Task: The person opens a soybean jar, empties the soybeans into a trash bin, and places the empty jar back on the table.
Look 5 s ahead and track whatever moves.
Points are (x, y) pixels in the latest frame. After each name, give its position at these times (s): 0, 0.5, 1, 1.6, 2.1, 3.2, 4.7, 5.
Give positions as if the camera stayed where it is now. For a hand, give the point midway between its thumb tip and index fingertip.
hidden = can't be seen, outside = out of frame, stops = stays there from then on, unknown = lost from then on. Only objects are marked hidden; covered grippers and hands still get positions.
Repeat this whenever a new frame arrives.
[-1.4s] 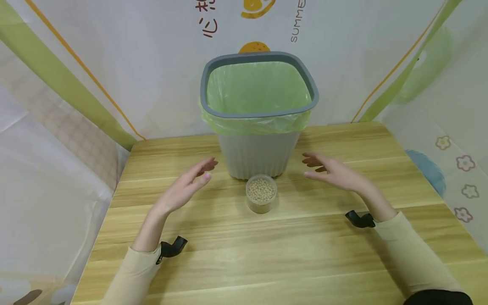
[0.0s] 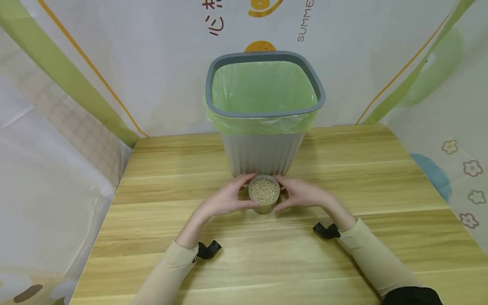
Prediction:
clear plastic jar: (264, 195) (263, 195) (262, 195) (265, 200) (263, 198) (264, 212) (259, 199) (259, 198)
round translucent lid: (264, 189) (263, 191) (262, 188) (261, 192) (260, 192) (263, 201) (254, 196) (253, 195)
yellow soybeans: (264, 191) (263, 193) (262, 191) (263, 196) (261, 194) (263, 206) (256, 197) (257, 196)
left hand: (254, 189) (255, 189) (254, 187) (262, 192) (264, 193) (258, 194) (250, 195) (249, 195)
right hand: (267, 196) (263, 198) (260, 194) (258, 199) (255, 198) (259, 207) (253, 198) (255, 196)

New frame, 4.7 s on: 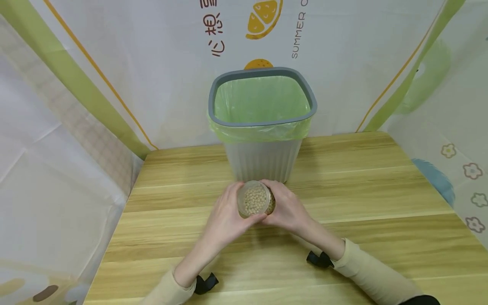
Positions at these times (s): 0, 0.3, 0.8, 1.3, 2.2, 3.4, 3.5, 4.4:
clear plastic jar: (259, 202) (260, 202) (262, 197) (265, 193) (277, 187) (328, 149) (335, 142) (336, 68)
round translucent lid: (253, 199) (253, 197) (251, 190) (235, 194) (241, 211) (239, 215) stops
yellow soybeans: (257, 201) (257, 200) (261, 195) (265, 191) (277, 185) (327, 145) (335, 136) (336, 68)
left hand: (250, 199) (250, 198) (247, 191) (232, 193) (236, 210) (224, 175) (221, 167) (209, 114)
right hand: (254, 202) (255, 200) (257, 197) (262, 195) (275, 189) (322, 151) (328, 142) (328, 61)

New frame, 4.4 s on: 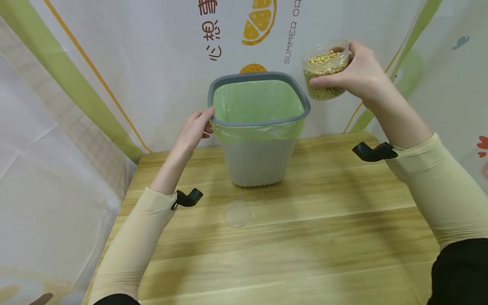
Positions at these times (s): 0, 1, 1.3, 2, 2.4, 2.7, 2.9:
clear plastic jar: (327, 72) (278, 70) (269, 75) (265, 81) stops
yellow soybeans: (327, 72) (277, 72) (265, 78) (258, 85) (256, 87) stops
right hand: (319, 66) (273, 69) (264, 76) (259, 82) stops

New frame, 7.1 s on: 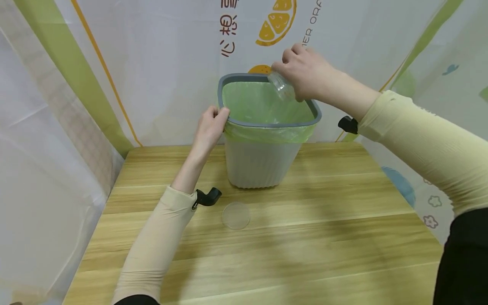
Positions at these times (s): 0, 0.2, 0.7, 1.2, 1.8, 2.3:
clear plastic jar: (285, 85) (285, 88) (283, 91) (284, 90) (341, 76) (350, 142)
right hand: (286, 83) (285, 81) (279, 79) (280, 78) (333, 77) (343, 139)

